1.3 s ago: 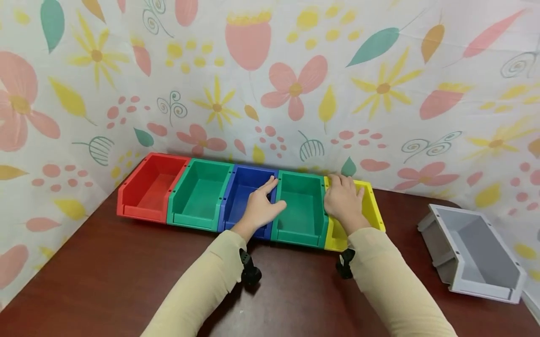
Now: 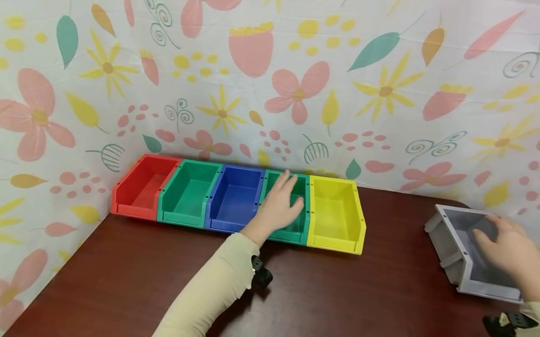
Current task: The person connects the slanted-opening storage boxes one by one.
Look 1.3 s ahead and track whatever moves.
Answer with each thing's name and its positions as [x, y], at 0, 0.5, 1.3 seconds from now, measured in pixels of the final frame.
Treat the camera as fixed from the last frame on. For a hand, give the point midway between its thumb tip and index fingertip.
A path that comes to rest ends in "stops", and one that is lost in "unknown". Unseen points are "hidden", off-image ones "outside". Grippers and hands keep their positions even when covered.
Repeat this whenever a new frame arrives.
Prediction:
left hand: [306, 187] [318, 196] unknown
right hand: [495, 220] [502, 240] unknown

